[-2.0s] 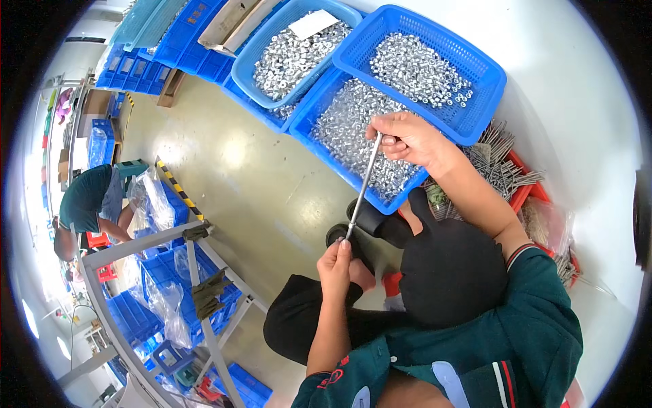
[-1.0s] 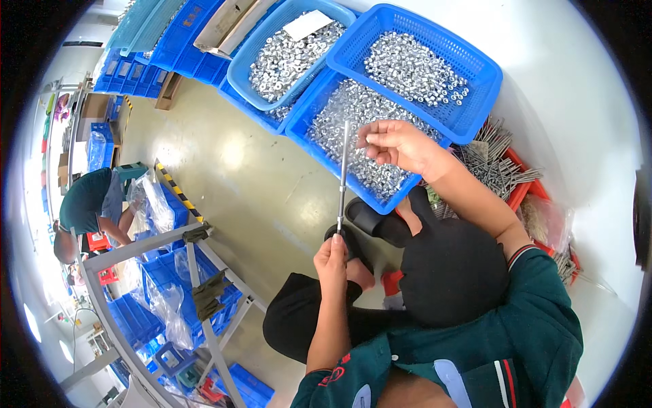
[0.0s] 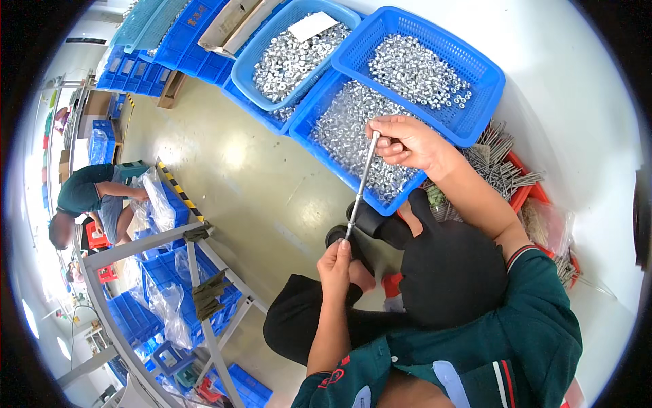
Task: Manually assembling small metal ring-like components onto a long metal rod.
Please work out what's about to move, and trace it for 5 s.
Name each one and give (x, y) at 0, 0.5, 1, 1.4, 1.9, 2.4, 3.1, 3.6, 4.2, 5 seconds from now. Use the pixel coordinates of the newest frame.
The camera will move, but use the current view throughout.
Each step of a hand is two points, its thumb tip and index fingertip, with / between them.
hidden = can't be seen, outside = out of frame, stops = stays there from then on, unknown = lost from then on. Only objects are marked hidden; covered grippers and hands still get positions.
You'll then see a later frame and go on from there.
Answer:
long metal rod: (362, 186) (344, 175) (363, 183) (366, 184) (367, 186) (356, 186) (342, 180) (346, 181) (352, 180) (352, 178)
handful of small metal rings: hidden hidden hidden hidden hidden hidden hidden (373, 135) (383, 134) (381, 146)
small metal ring: (376, 134) (340, 212) hidden hidden hidden hidden hidden hidden hidden hidden
right hand: (375, 124)/(372, 136) (365, 199)/(352, 200) (380, 112)/(360, 123) (383, 112)/(358, 118) (379, 121)/(360, 135) (367, 126)/(350, 153) (380, 141)/(372, 118) (363, 136)/(367, 135) (373, 118)/(365, 121) (355, 147)/(354, 146)

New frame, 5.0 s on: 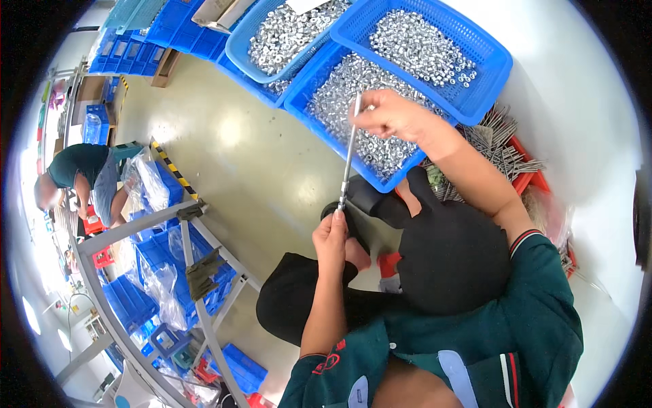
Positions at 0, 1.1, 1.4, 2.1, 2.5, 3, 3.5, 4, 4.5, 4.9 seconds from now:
handful of small metal rings: (381, 121) (387, 107) (388, 110) (391, 111) (384, 125) (389, 113) (391, 114) (380, 152) (392, 109) (394, 112)
right hand: (354, 121)/(352, 120) (378, 92)/(367, 96) (377, 94)/(370, 98) (375, 90)/(368, 98) (360, 117)/(356, 120) (372, 100)/(360, 102) (371, 104)/(368, 103) (357, 147)/(348, 151) (381, 83)/(374, 95) (375, 86)/(369, 103)

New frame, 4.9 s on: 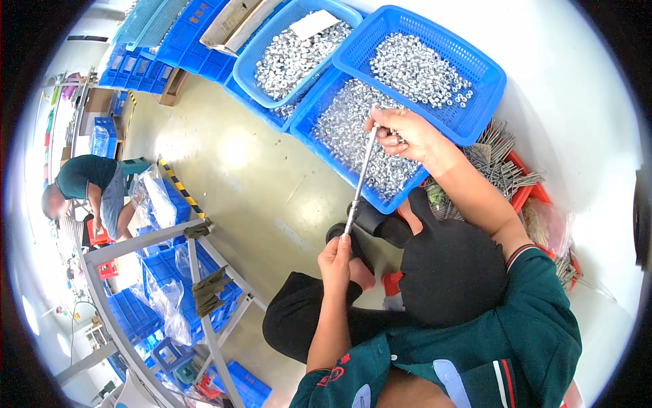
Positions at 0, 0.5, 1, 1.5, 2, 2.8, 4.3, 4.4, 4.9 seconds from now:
long metal rod: (361, 182) (352, 186) (344, 179) (359, 181) (356, 185) (355, 181) (340, 178) (340, 178) (348, 179)
handful of small metal rings: (394, 136) (379, 153) (383, 149) (392, 134) (389, 143) (386, 136) (380, 147) (378, 149) (381, 139)
right hand: (376, 111)/(371, 128) (357, 135)/(354, 154) (371, 135)/(364, 139) (380, 109)/(374, 120) (365, 124)/(366, 138) (373, 115)/(366, 128) (367, 134)/(363, 139) (370, 136)/(363, 138) (375, 123)/(362, 129)

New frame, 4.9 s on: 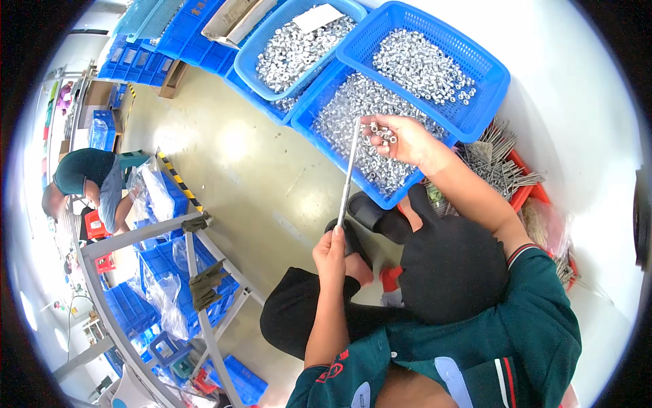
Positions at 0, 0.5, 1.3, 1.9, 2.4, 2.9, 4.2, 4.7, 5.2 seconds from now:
handful of small metal rings: (383, 134) (386, 131) (368, 152) (385, 130) (388, 131) (376, 166) (393, 134) (381, 161) (380, 141)
right hand: (377, 117)/(364, 123) (377, 110)/(368, 119) (353, 134)/(346, 153) (374, 110)/(373, 121) (371, 115)/(364, 120) (356, 148)/(352, 159) (368, 115)/(373, 129) (360, 148)/(355, 152) (374, 124)/(368, 131)

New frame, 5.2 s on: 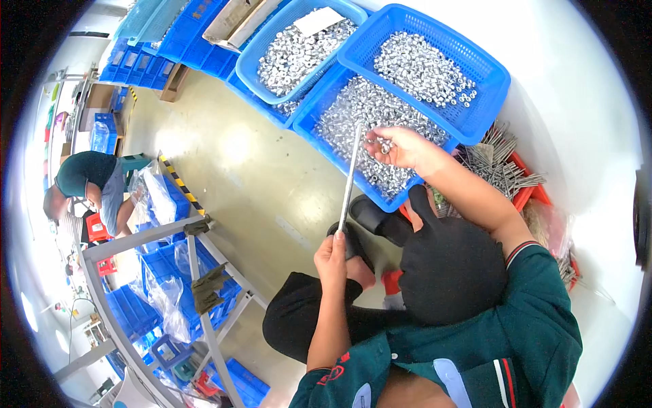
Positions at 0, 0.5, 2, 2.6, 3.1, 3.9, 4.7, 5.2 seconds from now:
handful of small metal rings: (381, 145) (389, 138) (386, 139) (391, 139) (394, 137) (383, 155) (395, 139) (385, 150)
right hand: (374, 128)/(369, 136) (376, 118)/(368, 125) (360, 127)/(366, 135) (375, 122)/(374, 131) (379, 110)/(375, 126) (369, 145)/(364, 151) (374, 122)/(369, 135) (372, 137)/(366, 140)

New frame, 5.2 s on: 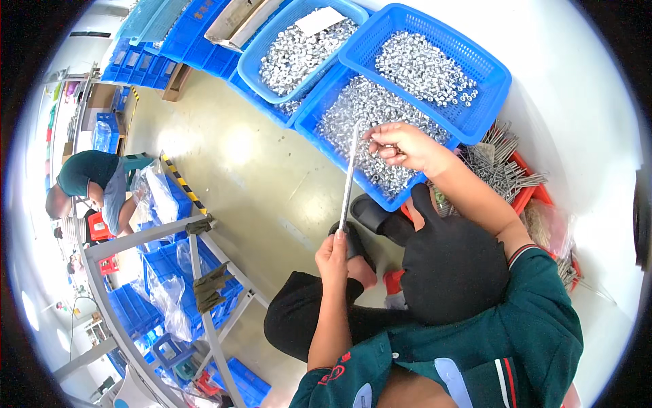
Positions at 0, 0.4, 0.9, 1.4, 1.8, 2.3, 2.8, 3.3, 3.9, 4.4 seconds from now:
long metal rod: (349, 177) (362, 179) (361, 180) (359, 181) (349, 177) (354, 179) (362, 183) (362, 184) (348, 180) (359, 184)
handful of small metal rings: (387, 149) (395, 135) (399, 137) (393, 139) (387, 152) (393, 135) (395, 138) (393, 145) (390, 153) (397, 139)
right hand: (374, 136)/(368, 140) (385, 110)/(381, 127) (384, 115)/(376, 123) (375, 127)/(369, 134) (370, 140)/(366, 145) (385, 116)/(379, 127) (376, 123)/(376, 136) (373, 129)/(377, 138) (379, 145)/(368, 144) (387, 118)/(383, 134)

